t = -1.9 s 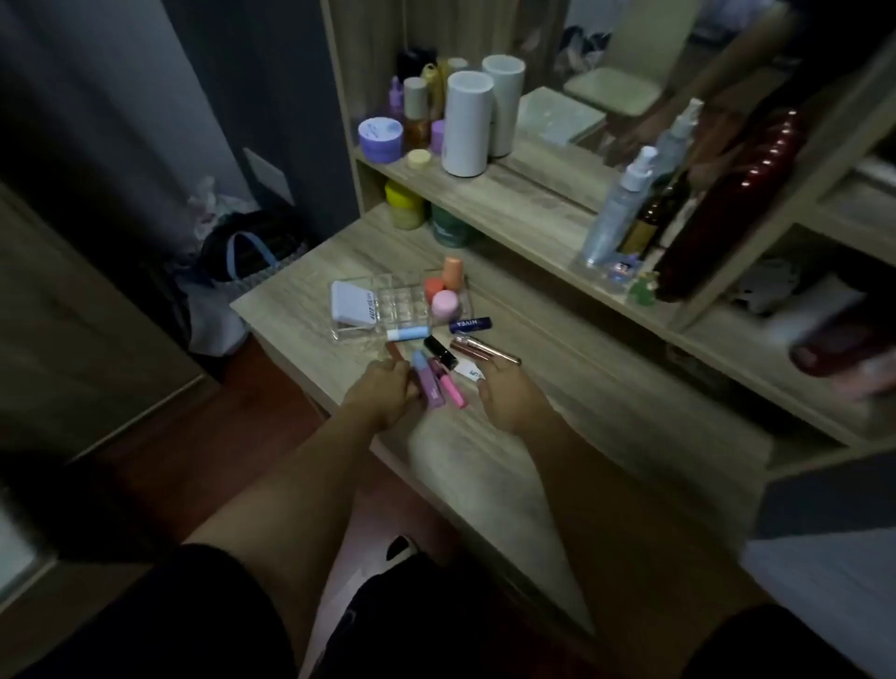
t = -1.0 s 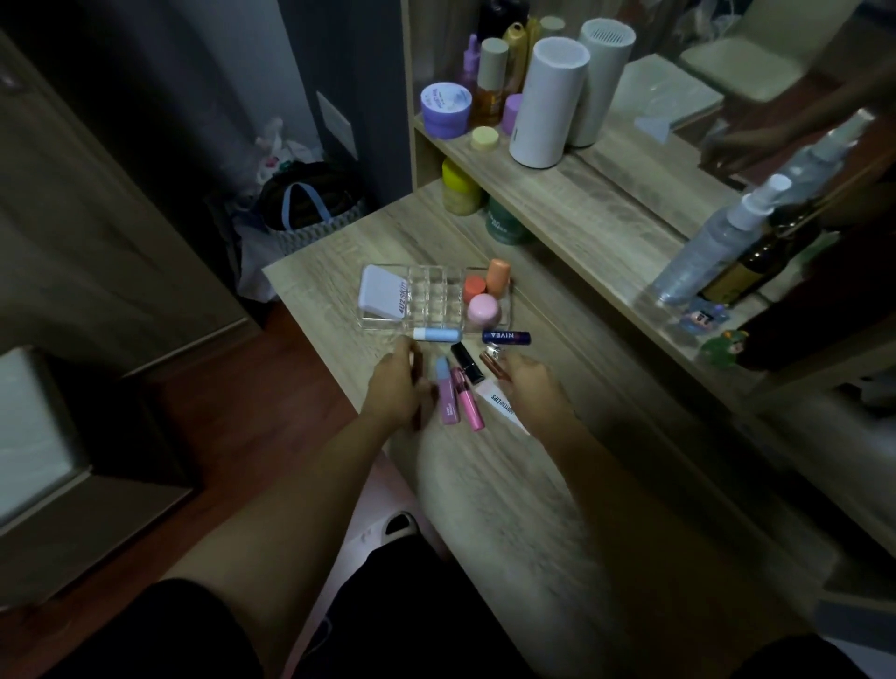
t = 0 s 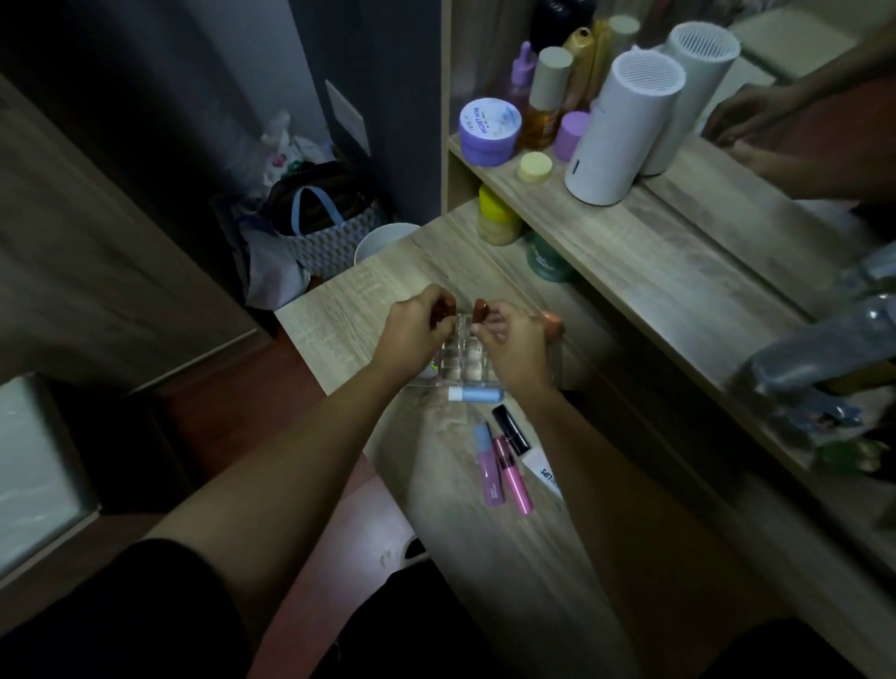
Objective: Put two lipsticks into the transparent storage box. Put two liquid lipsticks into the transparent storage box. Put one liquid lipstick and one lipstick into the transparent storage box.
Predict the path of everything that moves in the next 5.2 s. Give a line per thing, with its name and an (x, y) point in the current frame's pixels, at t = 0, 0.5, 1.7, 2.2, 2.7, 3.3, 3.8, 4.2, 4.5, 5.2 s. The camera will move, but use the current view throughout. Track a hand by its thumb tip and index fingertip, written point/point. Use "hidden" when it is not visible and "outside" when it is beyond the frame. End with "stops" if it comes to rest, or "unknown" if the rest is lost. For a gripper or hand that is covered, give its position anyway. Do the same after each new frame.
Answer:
purple liquid lipstick with blue cap: (489, 463) (489, 463) (480, 459) (475, 454) (468, 446) (446, 317) (448, 338) stops
lip gloss with shiny silver cap: (548, 418) (548, 418) (548, 418) (557, 423) (553, 409) (514, 308) (501, 320) (499, 310) stops
pink liquid lipstick: (512, 476) (512, 476) (512, 476) (512, 476) (512, 476) (512, 476) (512, 476) (512, 476) (516, 480) (489, 482)
white cosmetic tube: (543, 472) (543, 472) (543, 472) (543, 472) (543, 472) (543, 472) (543, 472) (543, 472) (543, 472) (556, 526)
left hand: (450, 319)/(447, 302) (451, 345)/(434, 310) (491, 463)/(472, 435) (488, 461)/(465, 449) (484, 452)/(463, 433) (461, 329)/(441, 313) (457, 348)/(443, 336) (462, 371)/(441, 347) (504, 452)/(501, 444) (505, 495)/(482, 465)
right hand: (478, 331)/(482, 310) (504, 347)/(508, 321) (566, 458)/(565, 441) (576, 438)/(577, 416) (570, 429)/(563, 409) (511, 324)/(516, 304) (502, 338)/(504, 317) (522, 354)/(528, 326) (556, 434)/(558, 417) (546, 509)/(553, 489)

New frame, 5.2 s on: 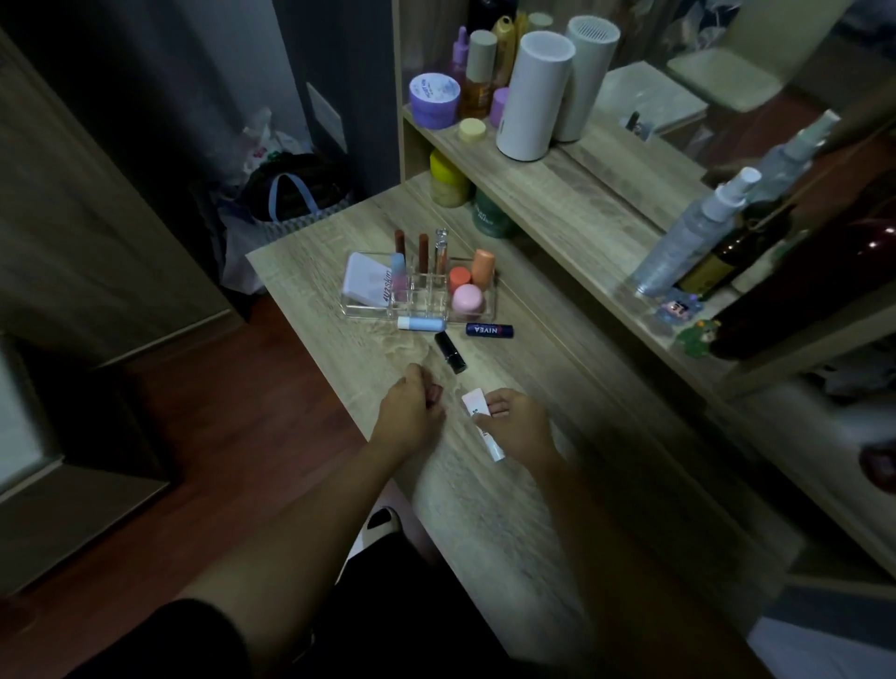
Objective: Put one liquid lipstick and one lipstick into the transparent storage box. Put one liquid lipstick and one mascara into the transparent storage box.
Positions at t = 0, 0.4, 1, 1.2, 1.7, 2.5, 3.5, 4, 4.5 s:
pink liquid lipstick: (431, 398) (410, 274) (420, 256) (420, 253) (421, 266) stops
white cosmetic tube: (483, 423) (464, 294) (440, 282) stops
light blue lip balm: (420, 323) (420, 323) (420, 323) (420, 323) (420, 323) (407, 333) (396, 290) stops
dark blue Nivea lip balm: (489, 330) (489, 330) hidden hidden hidden (484, 346) (424, 287) (419, 294) (418, 295)
left hand: (442, 399)/(423, 377) (416, 276)/(412, 265) (422, 251)/(419, 238) (420, 252)/(417, 237) (419, 267)/(409, 254) (396, 354)/(392, 343) (399, 291)/(391, 284) (400, 296)/(396, 291) (410, 349)/(400, 332)
right hand: (477, 413)/(485, 401) (469, 293)/(471, 279) (450, 284)/(450, 270) (451, 282)/(453, 270) (453, 285)/(457, 269) (493, 356)/(494, 336) (423, 303)/(428, 282) (419, 311)/(425, 290) (445, 351)/(457, 345)

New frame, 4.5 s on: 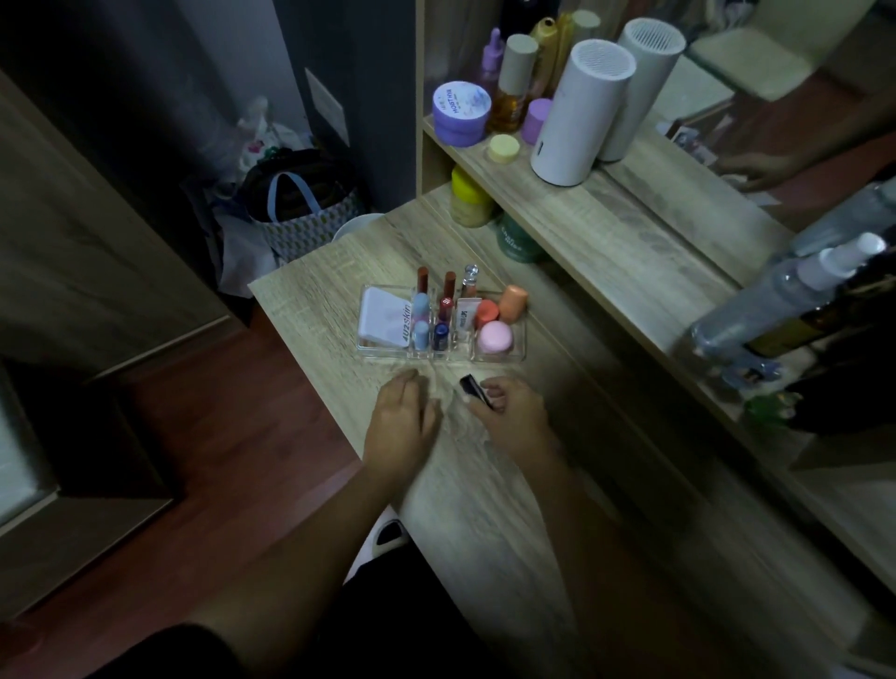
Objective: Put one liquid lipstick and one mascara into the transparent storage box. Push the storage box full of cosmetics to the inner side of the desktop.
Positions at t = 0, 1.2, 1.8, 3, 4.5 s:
slim brown lipstick: (421, 280) (421, 280) (421, 280) (437, 288) (701, 471)
slim brown lipstick: (449, 286) (449, 286) (449, 286) (464, 295) (721, 495)
purple liquid lipstick with blue cap: (420, 307) (420, 307) (420, 307) (433, 314) (672, 481)
lip gloss with shiny silver cap: (469, 281) (469, 281) (469, 281) (486, 294) (747, 512)
pink liquid lipstick: (445, 309) (445, 309) (445, 309) (457, 319) (691, 506)
white cosmetic tube: (465, 315) (465, 315) (465, 315) (479, 325) (703, 527)
light blue lip balm: (420, 335) (420, 335) (420, 335) (430, 342) (641, 497)
dark blue Nivea lip balm: (441, 336) (441, 336) (441, 336) (450, 346) (661, 517)
black lipstick: (477, 392) (465, 336) (464, 337) (472, 352) (673, 542)
transparent cosmetics storage box: (441, 325) (441, 325) (441, 325) (451, 340) (678, 530)
left hand: (434, 398)/(422, 376) (444, 410)/(418, 369) (445, 410)/(418, 368) (411, 363)/(380, 309) (599, 497)/(618, 433)
right hand: (471, 397)/(483, 388) (467, 348)/(476, 327) (472, 349)/(476, 335) (485, 379)/(519, 339) (678, 582)/(723, 574)

